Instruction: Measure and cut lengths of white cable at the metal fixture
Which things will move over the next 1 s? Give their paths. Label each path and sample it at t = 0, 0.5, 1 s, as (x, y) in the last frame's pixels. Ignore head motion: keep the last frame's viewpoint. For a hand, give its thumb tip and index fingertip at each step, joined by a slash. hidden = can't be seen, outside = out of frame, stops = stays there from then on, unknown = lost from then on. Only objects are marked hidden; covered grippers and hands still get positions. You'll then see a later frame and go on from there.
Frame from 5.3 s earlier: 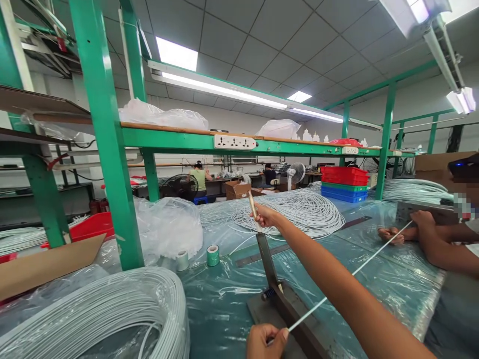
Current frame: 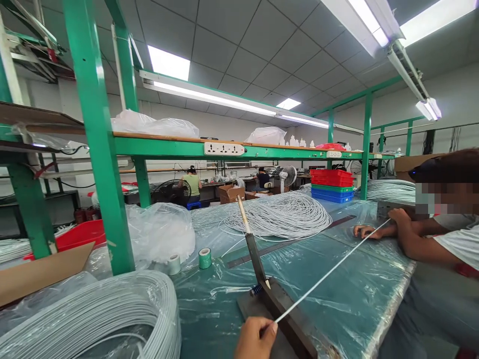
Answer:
white cable: (329, 272) (319, 283) (328, 271)
left hand: (275, 323)/(275, 331) (276, 318)/(265, 347) (275, 316)/(275, 344)

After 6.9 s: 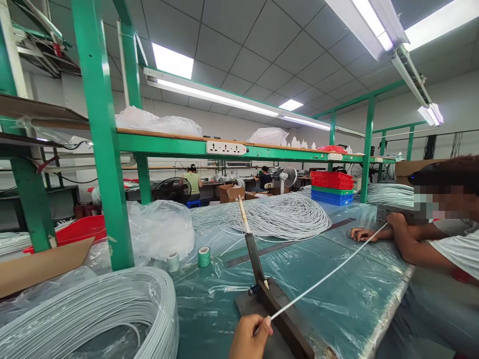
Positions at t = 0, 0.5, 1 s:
white cable: (326, 276) (311, 286) (317, 280)

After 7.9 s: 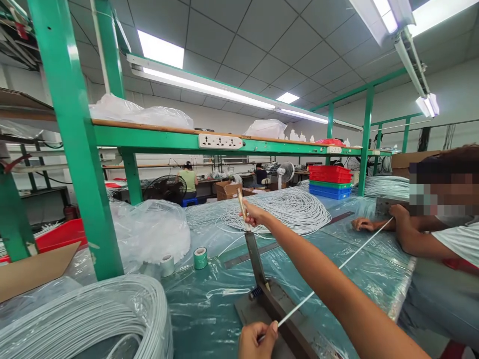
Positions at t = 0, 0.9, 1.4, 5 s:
white cable: (338, 269) (327, 289) (331, 283) (315, 275)
cutter blade lever with wooden handle: (249, 237) (291, 265) (308, 292) (248, 237)
left hand: (277, 317)/(278, 345) (281, 328)/(284, 353) (284, 329)/(278, 347) unknown
right hand: (245, 197)/(240, 214) (309, 249)/(305, 255) (351, 308)/(322, 287) (392, 228)/(403, 240)

